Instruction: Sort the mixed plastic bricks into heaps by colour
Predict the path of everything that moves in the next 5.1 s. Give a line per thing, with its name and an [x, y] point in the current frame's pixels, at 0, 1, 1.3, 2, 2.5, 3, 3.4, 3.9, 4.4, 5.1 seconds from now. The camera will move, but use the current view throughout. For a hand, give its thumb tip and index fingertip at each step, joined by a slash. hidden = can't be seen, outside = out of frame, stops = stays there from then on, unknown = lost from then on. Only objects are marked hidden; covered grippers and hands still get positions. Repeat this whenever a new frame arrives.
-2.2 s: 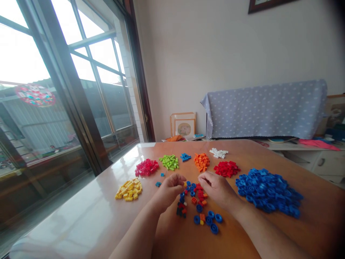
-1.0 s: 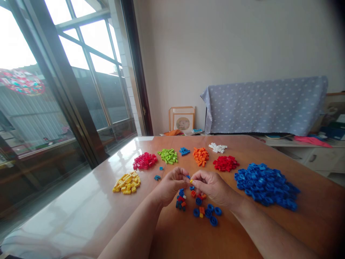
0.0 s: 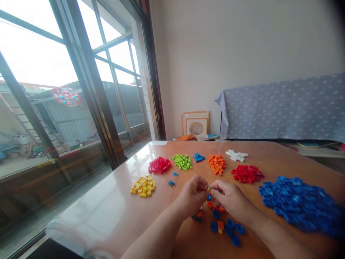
small yellow brick: [208, 190] [146, 176] hidden hidden hidden hidden hidden hidden hidden hidden
small yellow brick: [220, 231] [220, 231] [220, 231] [220, 231] hidden hidden hidden [149, 182] hidden hidden
left hand: [210, 196]/[209, 188] [149, 176]/[149, 173] [143, 180]/[143, 177] [217, 220]/[219, 220] [227, 228]/[225, 224] [221, 222]/[226, 223] [222, 221]/[226, 220] [153, 180]/[154, 180] [157, 174]/[160, 172] [197, 196]/[198, 192]
right hand: [210, 190]/[209, 193] [220, 183]/[217, 186] [220, 184]/[217, 187] [223, 181]/[219, 184] [225, 180]/[220, 183] [225, 180]/[220, 182] [224, 180]/[220, 184] [222, 182]/[219, 185] [223, 182]/[219, 184] [224, 188]/[219, 189]

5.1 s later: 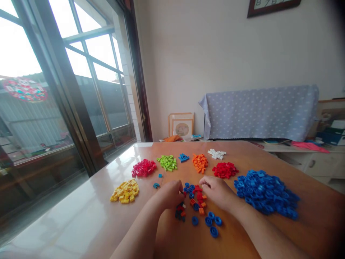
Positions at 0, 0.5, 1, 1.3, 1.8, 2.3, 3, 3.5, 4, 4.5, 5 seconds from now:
round blue brick: hidden hidden hidden hidden hidden hidden hidden hidden [199, 192] [220, 185] hidden
left hand: [180, 197]/[182, 193] [178, 195]/[183, 194] [181, 199]/[186, 198] [182, 198]/[187, 197] [181, 196]/[186, 197] [182, 195]/[187, 196] [183, 198]/[185, 195] [183, 198]/[185, 195] [194, 190]/[194, 189] [188, 180]/[188, 179] [187, 181]/[188, 180]
right hand: [205, 186]/[200, 187] [198, 193]/[194, 196] [193, 197]/[192, 195] [196, 192]/[195, 192] [227, 181]/[223, 180] [224, 181]/[221, 177] [221, 175]/[220, 174] [211, 178]/[210, 179] [201, 189]/[198, 189] [218, 173]/[216, 174] [206, 172]/[205, 171]

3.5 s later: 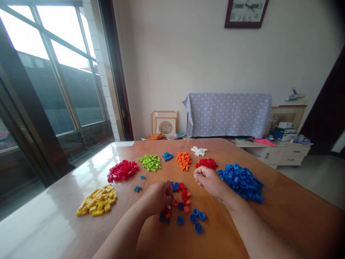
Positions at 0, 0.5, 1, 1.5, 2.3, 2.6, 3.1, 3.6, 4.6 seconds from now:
round blue brick: hidden [184, 192] [203, 181] hidden hidden hidden hidden hidden hidden
left hand: [168, 199]/[170, 196] [179, 190]/[180, 189] [173, 180]/[173, 179] [173, 181]/[173, 180] [170, 179]/[171, 180] [169, 179]/[170, 179] [171, 183]/[172, 182] stops
right hand: [196, 175]/[194, 177] [186, 188]/[183, 188] [202, 170]/[200, 171] [191, 170]/[190, 169] [205, 166]/[203, 166] [209, 165]/[207, 165] [188, 187]/[187, 187] [188, 185]/[186, 186] [183, 183]/[185, 186]

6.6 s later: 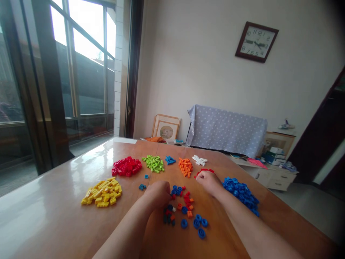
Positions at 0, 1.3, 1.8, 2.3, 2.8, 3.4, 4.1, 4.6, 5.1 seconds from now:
left hand: [167, 199]/[168, 196] [178, 191]/[177, 191] [175, 188]/[174, 189] [172, 189]/[174, 189] [171, 193]/[174, 192] [176, 193]/[179, 190] [183, 193]/[183, 190] [178, 190]/[181, 187] [180, 190]/[183, 186]
right hand: [198, 179]/[200, 183] [196, 183]/[195, 182] [207, 173]/[206, 172] [197, 181]/[194, 181] [194, 202]/[189, 201] [189, 196]/[188, 196] [186, 191]/[182, 189] [186, 201]/[186, 202] [191, 185]/[190, 187]

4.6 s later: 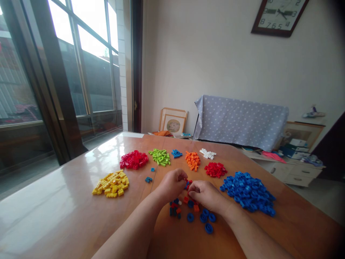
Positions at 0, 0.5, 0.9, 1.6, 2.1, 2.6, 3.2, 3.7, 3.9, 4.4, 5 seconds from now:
small red brick: hidden [194, 181] [203, 173] hidden hidden hidden hidden hidden hidden hidden hidden
left hand: [184, 183]/[186, 180] [185, 183]/[188, 180] [184, 182]/[186, 180] [183, 181]/[185, 179] [186, 185]/[187, 177] [185, 185]/[187, 175] [180, 177]/[183, 173] [177, 178]/[180, 174] [177, 178]/[180, 175] [176, 179]/[180, 176] [173, 186]/[178, 183]
right hand: [192, 194]/[191, 196] [197, 179]/[196, 181] [204, 175]/[204, 173] [218, 170]/[217, 169] [196, 179]/[193, 177] [194, 179]/[194, 179] [219, 168]/[216, 166] [198, 175]/[196, 175] [188, 185]/[191, 185] [199, 173]/[198, 172] [212, 175]/[210, 171]

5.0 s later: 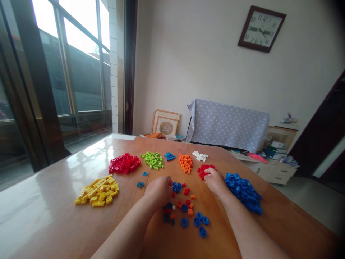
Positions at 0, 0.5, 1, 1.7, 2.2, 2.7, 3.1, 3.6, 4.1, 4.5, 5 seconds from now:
small red brick: hidden hidden hidden [178, 183] [198, 179] hidden hidden hidden hidden hidden hidden
small orange brick: hidden hidden hidden hidden [172, 216] [172, 216] [172, 216] [172, 216] [172, 216] [187, 197] [200, 182]
left hand: [167, 190]/[171, 187] [167, 191]/[172, 188] [171, 194]/[175, 192] [177, 183]/[177, 188] [178, 179]/[176, 182] [171, 176]/[171, 176] [168, 180]/[170, 178] [169, 187]/[173, 185] [169, 193]/[174, 191] [171, 198]/[175, 194] [166, 189]/[172, 187]
right hand: [205, 177]/[203, 174] [202, 176]/[200, 173] [191, 181]/[188, 181] [183, 189]/[178, 184] [202, 179]/[198, 176] [201, 177]/[199, 172] [198, 178]/[195, 175] [195, 194]/[192, 194] [191, 201]/[188, 200] [181, 206]/[182, 204] [202, 181]/[200, 176]

